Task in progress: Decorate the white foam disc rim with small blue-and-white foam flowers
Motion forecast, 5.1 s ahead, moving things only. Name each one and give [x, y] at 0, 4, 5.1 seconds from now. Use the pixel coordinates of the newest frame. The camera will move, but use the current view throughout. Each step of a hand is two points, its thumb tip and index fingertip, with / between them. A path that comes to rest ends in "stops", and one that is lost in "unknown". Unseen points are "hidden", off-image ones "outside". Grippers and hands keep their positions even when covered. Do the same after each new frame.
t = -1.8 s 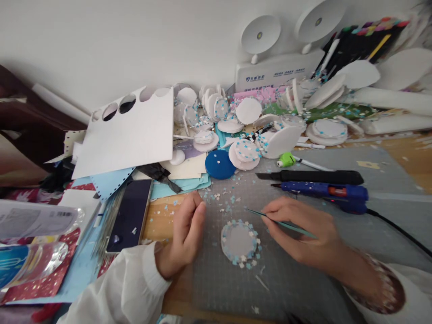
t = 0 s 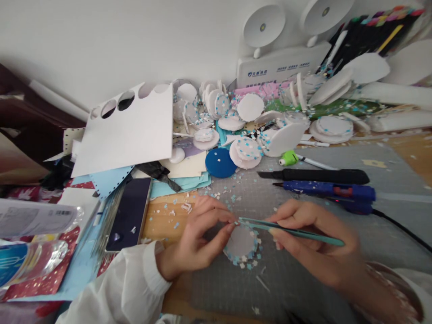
teal tweezers: [292, 231] [227, 255] [228, 254]
blue hot glue gun: [333, 193] hidden [302, 208]
left hand: [232, 227]/[238, 227] [233, 238]/[213, 246] [234, 238]/[213, 246]

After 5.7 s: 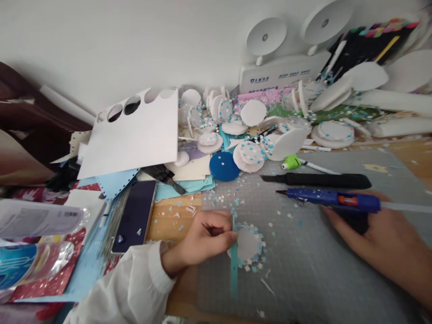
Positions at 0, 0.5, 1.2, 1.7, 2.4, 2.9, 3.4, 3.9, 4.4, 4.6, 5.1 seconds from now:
teal tweezers: [234, 256] [236, 254] [263, 261] [288, 210] [277, 212] [276, 211] [276, 211] [276, 211] [280, 213] [280, 212] [285, 223]
small blue-and-white foam flower: [234, 213] [229, 207] [231, 209] [247, 224] [243, 228] [242, 227] [243, 228] [242, 228] [242, 227] [242, 228] hidden
left hand: [240, 235]/[217, 246] [237, 226]/[225, 245] [235, 222]/[226, 246] [246, 262]/[238, 220] [256, 268]/[248, 229] [256, 267]/[247, 229] [256, 268]/[248, 229] [256, 268]/[246, 230] [256, 267]/[246, 229] [257, 268]/[246, 229] [256, 263]/[246, 222]
right hand: [327, 209]/[338, 204] [307, 271]/[285, 254] [271, 264]/[254, 258] [276, 214]/[277, 215] [267, 218]/[270, 221] [268, 215]/[269, 218] [267, 217]/[269, 218] [267, 215]/[270, 217] [270, 217]/[270, 217] [269, 218]/[269, 218] [278, 216]/[280, 220]

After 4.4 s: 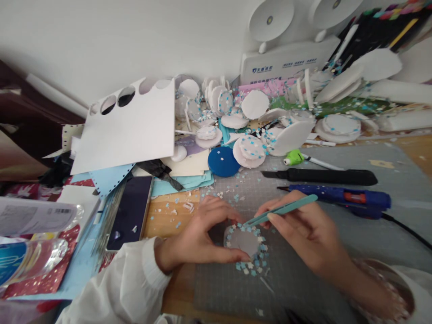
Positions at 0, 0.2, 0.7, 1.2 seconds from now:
teal tweezers: [281, 211] [281, 210] [286, 221] [291, 230]
left hand: [255, 267]/[245, 227] [256, 268]/[245, 228] [255, 262]/[245, 220] [148, 235]/[160, 207]
right hand: [271, 215]/[271, 215] [270, 216]/[270, 216] [279, 214]/[281, 218] [280, 224]/[283, 227]

